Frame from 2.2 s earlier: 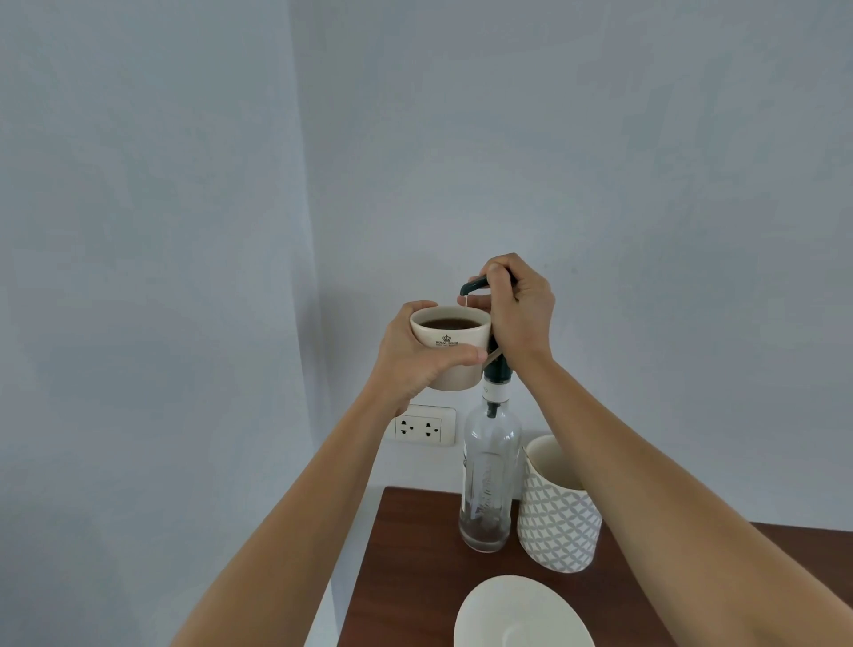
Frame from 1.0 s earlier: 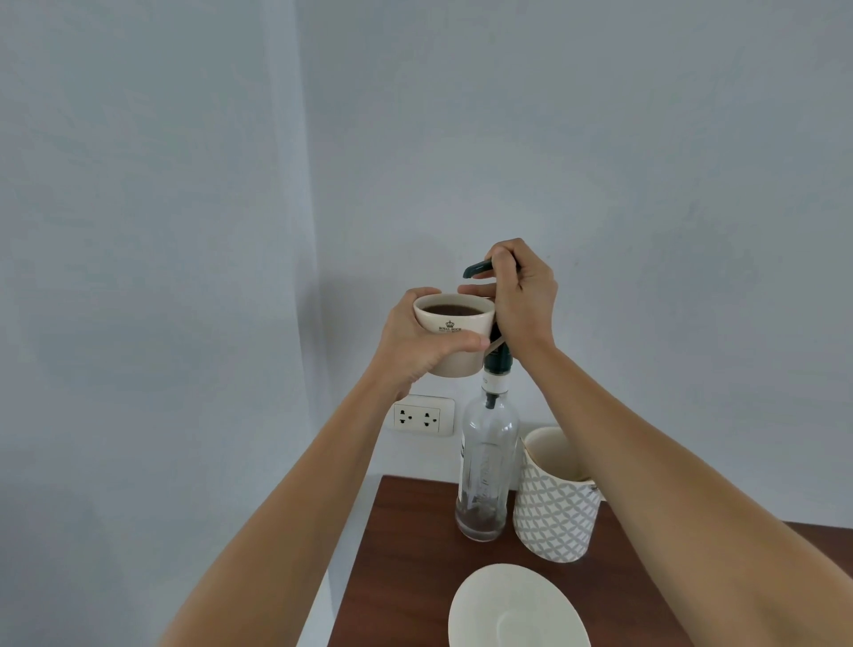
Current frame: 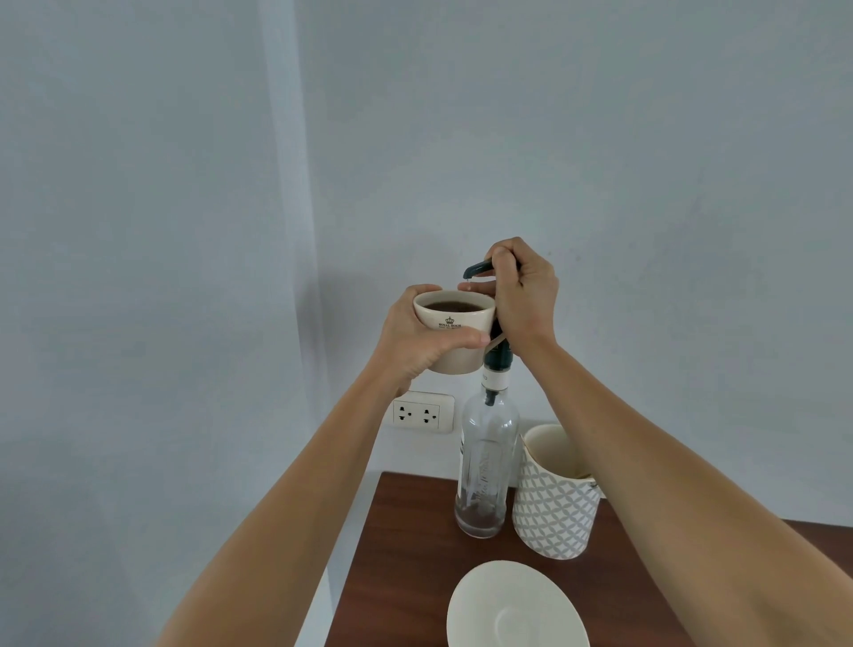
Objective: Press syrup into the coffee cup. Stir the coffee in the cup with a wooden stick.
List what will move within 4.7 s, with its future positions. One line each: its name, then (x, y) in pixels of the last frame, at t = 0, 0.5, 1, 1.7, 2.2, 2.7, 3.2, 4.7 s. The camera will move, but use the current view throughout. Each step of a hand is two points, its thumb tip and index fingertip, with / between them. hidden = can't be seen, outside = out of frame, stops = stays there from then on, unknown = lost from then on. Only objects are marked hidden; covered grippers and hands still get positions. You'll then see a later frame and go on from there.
white coffee cup: (454, 328) (454, 329) (475, 336) (484, 398) (512, 551) (523, 613) (523, 623) (520, 616)
dark green syrup pump head: (486, 265) (486, 270) (508, 265) (496, 249) stops
left hand: (487, 339)/(449, 296) (487, 341)/(450, 297) (512, 348)/(467, 297) (527, 436)/(479, 362) (554, 611)/(504, 510) outside/(518, 566) outside/(518, 558) outside/(513, 563)
right hand: (502, 261)/(488, 272) (501, 267)/(485, 275) (527, 246)/(506, 244) (543, 366)/(518, 396) (571, 525)/(545, 543) (574, 592)/(549, 600) (612, 513)/(604, 515) (542, 567)/(541, 596)

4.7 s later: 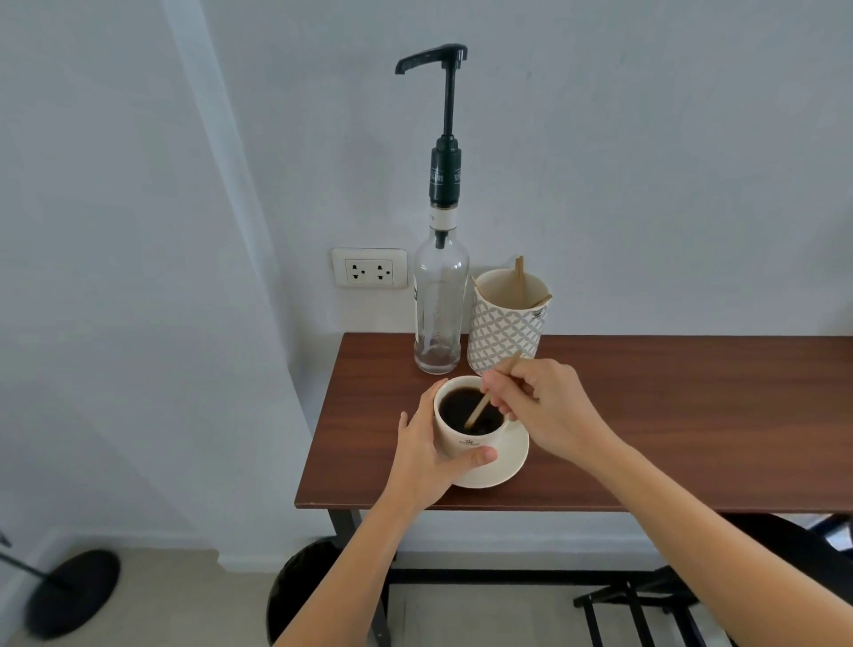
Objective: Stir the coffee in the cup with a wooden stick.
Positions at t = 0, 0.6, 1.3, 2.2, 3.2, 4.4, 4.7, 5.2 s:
wooden stir stick: (492, 391) (480, 377) (497, 380) (493, 381) (483, 371) (499, 377) (498, 367) (504, 370)
right hand: (487, 373)/(486, 396) (476, 360)/(474, 379) (491, 357)/(493, 383) (490, 359)/(487, 384) (480, 354)/(476, 375) (491, 353)/(496, 380) (490, 347)/(494, 369) (498, 347)/(505, 371)

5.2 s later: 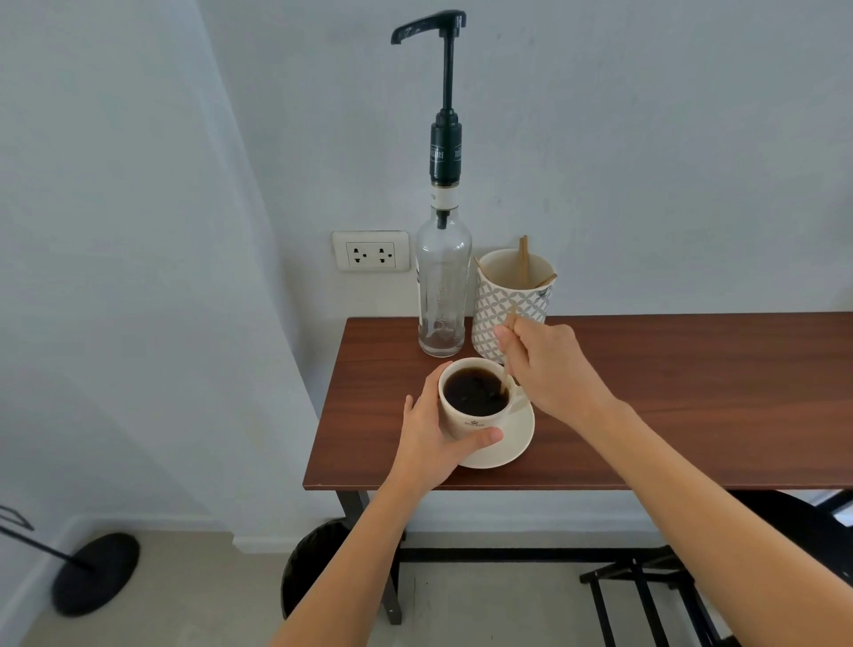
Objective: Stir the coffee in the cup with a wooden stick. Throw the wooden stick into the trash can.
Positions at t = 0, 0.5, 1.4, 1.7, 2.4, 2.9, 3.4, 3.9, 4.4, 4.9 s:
wooden stir stick: (508, 351) (503, 358) (501, 364) (504, 349) (491, 356) (524, 342) (555, 319) (289, 362) (269, 498) hidden
left hand: (505, 429)/(469, 362) (503, 429)/(467, 363) (504, 430)/(469, 363) (504, 429)/(469, 363) (504, 428)/(466, 364) (507, 431)/(471, 366) (486, 451)/(449, 368) (199, 390)/(189, 372) (212, 390)/(192, 356) (204, 385)/(179, 353)
right hand: (501, 327)/(509, 352) (493, 334)/(501, 359) (497, 336)/(500, 364) (497, 330)/(503, 352) (488, 335)/(484, 356) (525, 322)/(520, 341) (573, 288)/(551, 315) (311, 337)/(287, 358) (271, 485)/(276, 488) (251, 445)/(256, 441)

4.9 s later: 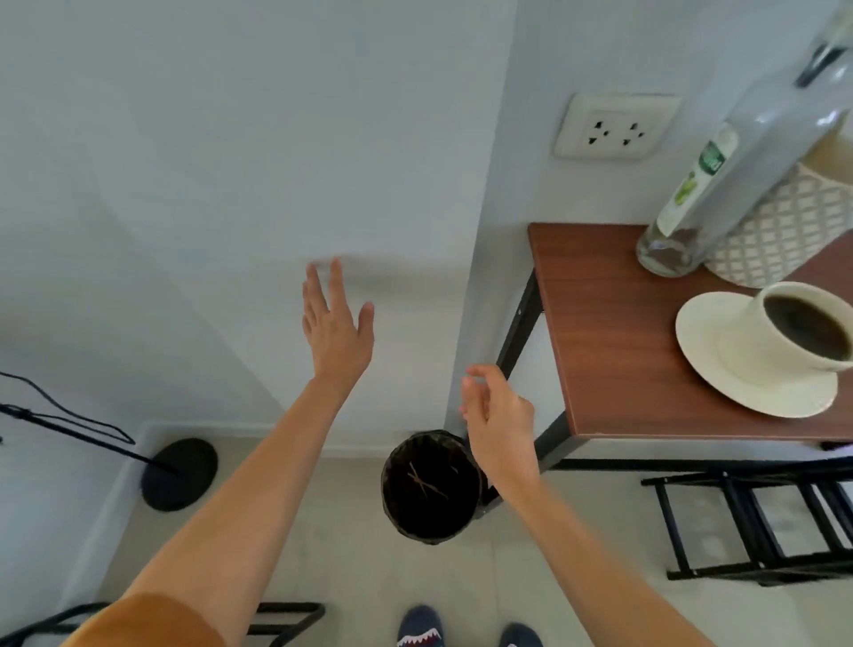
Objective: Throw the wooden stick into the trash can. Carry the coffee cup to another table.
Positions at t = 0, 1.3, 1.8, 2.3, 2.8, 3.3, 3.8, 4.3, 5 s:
white coffee cup: (792, 334) (781, 355) (809, 407) (834, 444) outside hidden hidden hidden hidden
white saucer: (753, 356) (731, 377) (753, 421) (765, 453) outside hidden hidden hidden hidden
left hand: (367, 302)/(333, 261) (757, 392)/(720, 341) (770, 444)/(743, 383) (824, 529)/(764, 441) outside unknown
right hand: (469, 378)/(464, 372) (841, 399)/(837, 384) (850, 463)/(851, 406) outside outside unknown

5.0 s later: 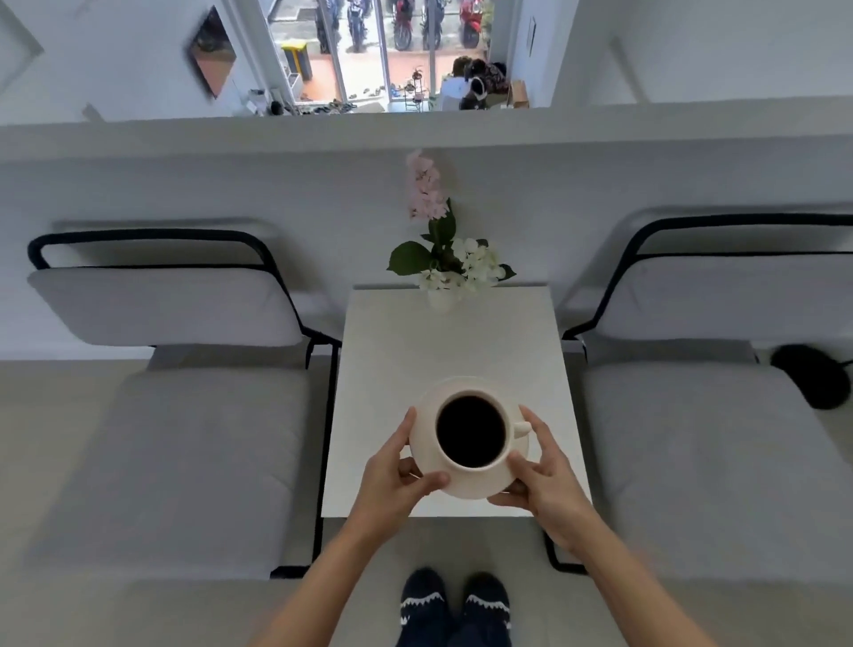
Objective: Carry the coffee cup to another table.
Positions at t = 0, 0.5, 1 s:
left hand: (445, 482)/(411, 408) (446, 464)/(425, 412) (442, 464)/(426, 419)
right hand: (504, 453)/(513, 409) (485, 448)/(494, 418) (476, 453)/(487, 426)

